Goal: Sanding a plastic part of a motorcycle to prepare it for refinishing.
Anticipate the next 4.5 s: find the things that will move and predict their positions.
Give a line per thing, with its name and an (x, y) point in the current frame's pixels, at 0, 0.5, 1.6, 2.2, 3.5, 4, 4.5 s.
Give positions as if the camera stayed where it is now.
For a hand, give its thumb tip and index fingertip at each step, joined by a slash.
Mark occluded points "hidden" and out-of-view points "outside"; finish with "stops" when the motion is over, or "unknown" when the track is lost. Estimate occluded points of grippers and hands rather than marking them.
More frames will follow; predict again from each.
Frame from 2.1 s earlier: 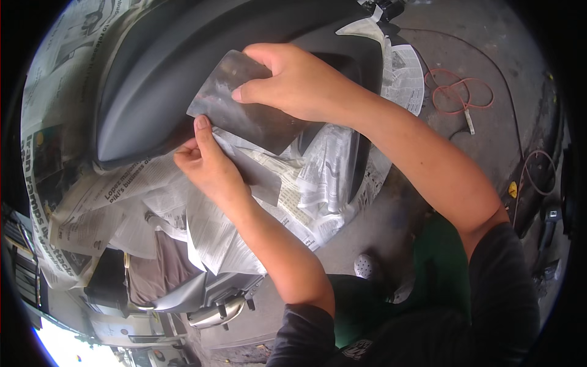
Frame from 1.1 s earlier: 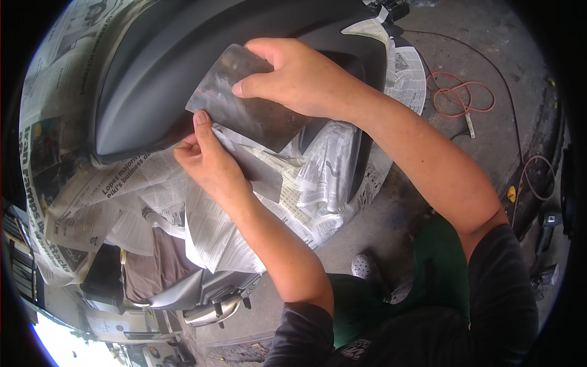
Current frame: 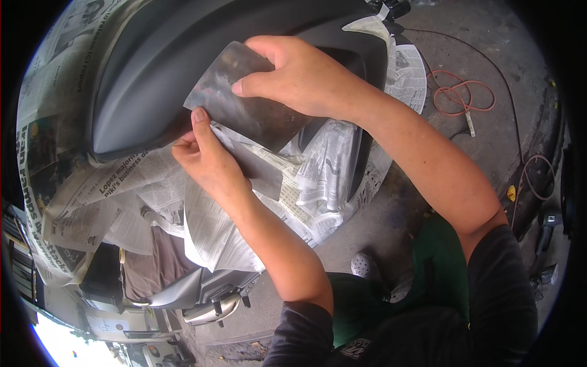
large stained metal putty spreader: (246, 97) (248, 97) (234, 97) (244, 99) (229, 100) (260, 193) (280, 216)
small silver metal putty spreader: (250, 169) (251, 168) (251, 169) (250, 168) (250, 167) (261, 261) (275, 250)
left hand: (195, 111)/(202, 129) (196, 110)/(201, 129) (195, 111)/(201, 130) (194, 109)/(202, 129) (192, 112)/(201, 129) (228, 204)/(235, 205) (258, 219)/(259, 220)
right hand: (242, 88)/(241, 78) (243, 89)/(240, 79) (249, 101)/(250, 90) (242, 93)/(246, 80) (240, 109)/(245, 95) (251, 159)/(251, 135) (214, 143)/(198, 101)

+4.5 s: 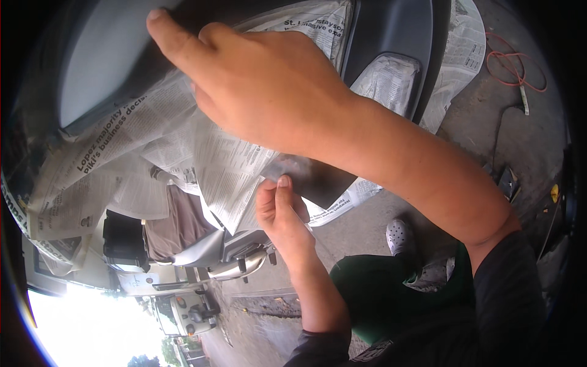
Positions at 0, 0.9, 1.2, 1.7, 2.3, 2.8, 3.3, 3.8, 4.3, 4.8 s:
large stained metal putty spreader: (312, 176) (324, 190) (326, 134) (331, 135) (337, 137) (358, 168) (366, 149) (370, 146) (369, 143) (368, 149)
small silver metal putty spreader: (303, 220) (306, 206) hidden hidden hidden (351, 218) (362, 211) (366, 208) (367, 205) (363, 208)
left hand: (283, 179)/(284, 181) (289, 169)/(296, 164) (296, 176)/(278, 165) (313, 173)/(291, 159) (323, 172)/(299, 154) (331, 160)/(338, 163) (345, 152)/(350, 156) (349, 148)/(353, 155) (348, 146)/(354, 148) (347, 149)/(352, 152)
right hand: (209, 79)/(178, 25) (200, 100)/(172, 43) (192, 124)/(162, 67) (202, 104)/(174, 53) (200, 121)/(168, 63) (222, 98)/(191, 52) (235, 63)/(179, 30) (241, 47)/(174, 29) (238, 47)/(170, 10) (237, 69)/(164, 45)

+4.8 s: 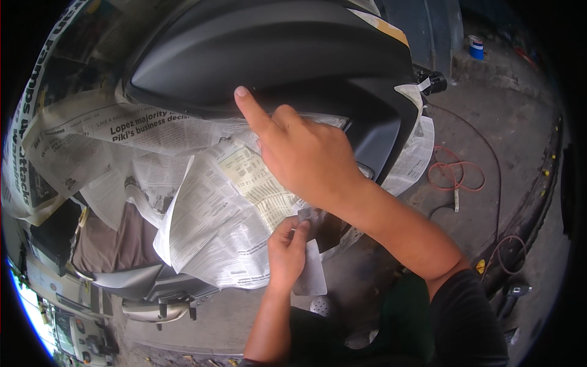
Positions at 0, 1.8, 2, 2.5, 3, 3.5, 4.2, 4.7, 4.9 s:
large stained metal putty spreader: (321, 227) (299, 265) (308, 232) (301, 228) (303, 229) (306, 227) (306, 164) (304, 129) (303, 124)
small silver metal putty spreader: (309, 269) (290, 286) (289, 291) (284, 302) (285, 297) (287, 297) (275, 218) (278, 187) (283, 185)
left hand: (306, 224)/(308, 227) (287, 241)/(290, 243) (278, 244)/(271, 235) (273, 250)/(264, 238) (280, 249)/(267, 234) (286, 250)/(271, 232) (270, 157)/(276, 161) (264, 111)/(271, 116) (266, 111)/(271, 112)
right hand: (273, 143)/(248, 99) (309, 176)/(313, 173) (285, 188)/(290, 144) (245, 145)/(251, 96) (238, 148)/(243, 102) (239, 153)/(240, 108) (334, 150)/(327, 132) (326, 112)/(317, 109) (327, 108)/(317, 105)

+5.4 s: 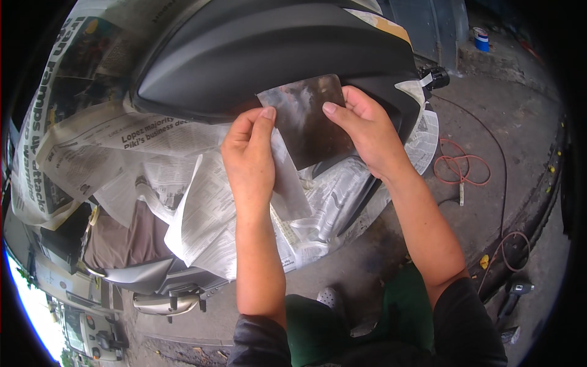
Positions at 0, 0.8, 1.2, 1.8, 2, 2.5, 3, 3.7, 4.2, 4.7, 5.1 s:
large stained metal putty spreader: (306, 120) (306, 118) (306, 117) (307, 118) (306, 119) (302, 118) (301, 120) (344, 179) (336, 181) (343, 179) (351, 180)
small silver metal putty spreader: (288, 181) (291, 180) (292, 179) (292, 179) (291, 179) (287, 179) (285, 180) (241, 209) (206, 202) (217, 200) (215, 207)
left hand: (267, 112)/(273, 112) (267, 109)/(274, 113) (267, 110)/(273, 112) (267, 109)/(273, 112) (266, 109)/(272, 112) (264, 111)/(271, 114) (261, 111)/(267, 114) (240, 157)/(257, 107) (208, 147)/(242, 96) (218, 143)/(254, 91) (220, 150)/(246, 95)
right hand: (327, 104)/(318, 101) (327, 103)/(318, 100) (327, 102)/(321, 102) (326, 107)/(320, 101) (325, 107)/(320, 104) (323, 104)/(320, 107) (321, 110)/(314, 105) (361, 172)/(356, 173) (353, 177)/(347, 179) (362, 172)/(358, 174) (367, 169)/(360, 164)

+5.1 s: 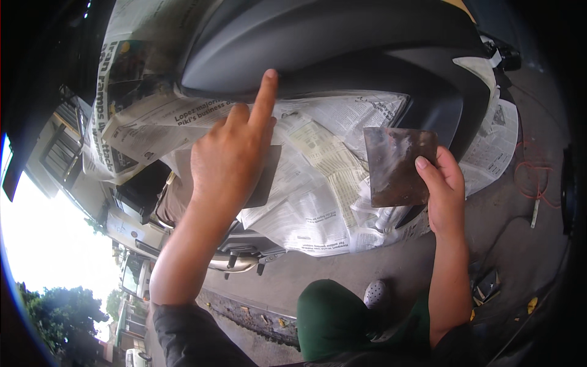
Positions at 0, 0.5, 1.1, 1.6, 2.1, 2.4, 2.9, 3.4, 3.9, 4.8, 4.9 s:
large stained metal putty spreader: (401, 167) (418, 168) (418, 173) (409, 166) (406, 161) (406, 160) (408, 158) (407, 158) (406, 160) (363, 199) (365, 199)
small silver metal putty spreader: (251, 176) (257, 186) (258, 180) (259, 180) (266, 177) (270, 182) (276, 187) (281, 184) (283, 182) (341, 273) (342, 271)
left hand: (264, 126)/(278, 76) (267, 137)/(279, 94) (271, 129)/(278, 86) (269, 129)/(273, 83) (267, 122)/(264, 69) (271, 126)/(264, 74) (277, 130)/(266, 79) (283, 128)/(265, 76) (284, 127)/(264, 74) (363, 220)/(362, 231) (356, 218)/(353, 233)
right hand: (420, 157)/(414, 151) (437, 160)/(432, 150) (438, 163)/(433, 155) (427, 164)/(426, 169) (416, 162)/(418, 167) (418, 163)/(418, 166) (422, 162)/(419, 162) (422, 163)/(420, 163) (420, 164)/(421, 164) (392, 166)/(390, 145) (367, 147)/(360, 112)

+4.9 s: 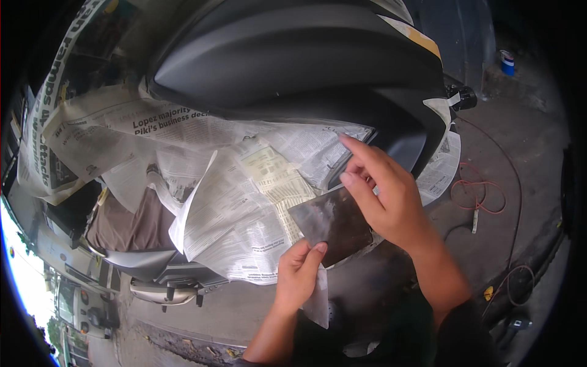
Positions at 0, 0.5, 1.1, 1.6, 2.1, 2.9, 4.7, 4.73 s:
large stained metal putty spreader: (332, 226) (339, 226) (338, 230) (343, 232) (358, 233) (380, 237) (431, 301) (431, 308)
small silver metal putty spreader: (316, 297) (320, 295) (319, 298) (320, 295) (333, 297) (344, 297) (374, 314) (373, 321)
left hand: (324, 244)/(322, 259) (327, 243)/(317, 261) (327, 248)/(320, 261) (331, 248)/(323, 259) (344, 247)/(337, 257) (366, 253)/(355, 261) (414, 298)/(401, 306) (414, 309)/(400, 316)
right hand: (351, 176)/(348, 142) (313, 132)/(285, 87) (310, 142)/(296, 96) (311, 126)/(292, 87) (267, 100)/(213, 82) (232, 91)/(208, 73) (447, 328)/(454, 326) (447, 335)/(450, 334)

